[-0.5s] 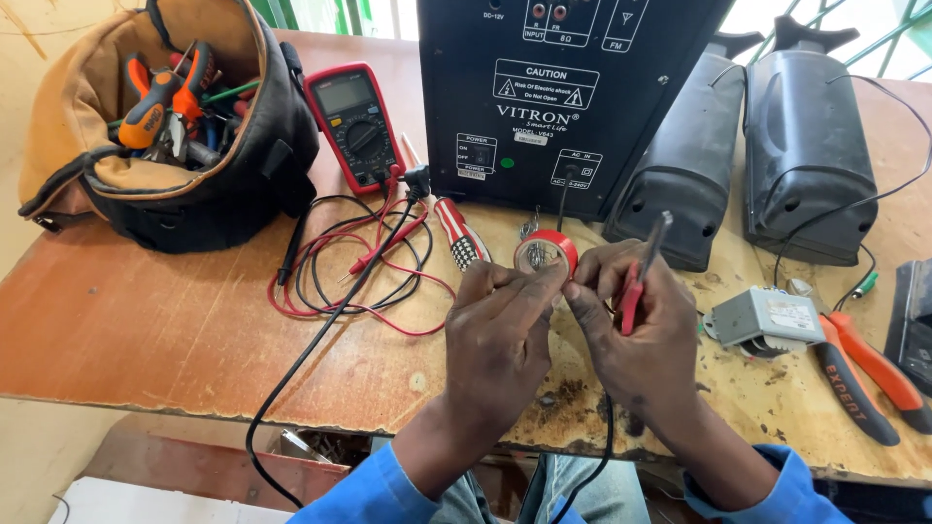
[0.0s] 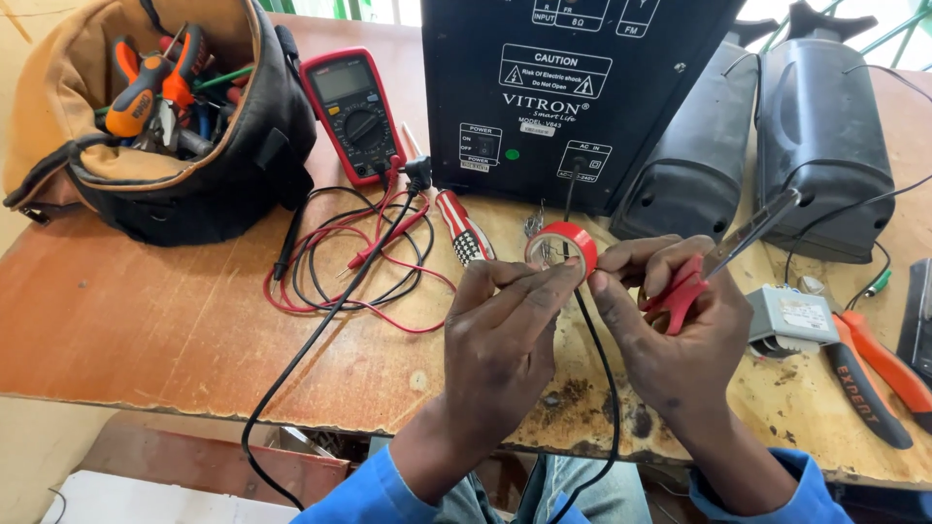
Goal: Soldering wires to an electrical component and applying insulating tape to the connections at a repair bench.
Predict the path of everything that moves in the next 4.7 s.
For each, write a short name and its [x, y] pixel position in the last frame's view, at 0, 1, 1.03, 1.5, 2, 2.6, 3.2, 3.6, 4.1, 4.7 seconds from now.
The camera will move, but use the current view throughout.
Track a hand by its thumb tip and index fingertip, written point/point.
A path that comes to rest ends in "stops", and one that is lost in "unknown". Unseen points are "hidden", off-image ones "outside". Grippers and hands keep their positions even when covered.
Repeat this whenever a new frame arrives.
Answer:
red insulating tape roll: [562, 252] [573, 263] [572, 263] [551, 258] [580, 292] [578, 293] [549, 218] [565, 238] [589, 250] [601, 241]
red-handled scissors: [703, 271] [670, 293] [666, 292] [666, 285] [696, 258] [724, 235] [685, 244] [837, 192] [713, 278] [686, 302]
thin black wire with green connectors: hidden hidden hidden [622, 320] [637, 322] [655, 324] [638, 311] stops
left hand: [552, 288]/[576, 261] [563, 307]/[583, 268] [562, 304]/[580, 266] [554, 299]/[566, 259] [591, 315]/[590, 252] [607, 288]/[600, 293] [539, 200]/[551, 183] [553, 220]/[580, 229] [584, 235]/[616, 216] [599, 251]/[633, 205]
right hand: [600, 274]/[652, 293] [602, 300]/[636, 315] [600, 298]/[633, 313] [579, 282]/[627, 305] [607, 287]/[652, 298] [630, 260]/[661, 265] [645, 247]/[637, 223] [764, 238]/[777, 167] [734, 335]/[693, 286] [720, 333]/[678, 295]

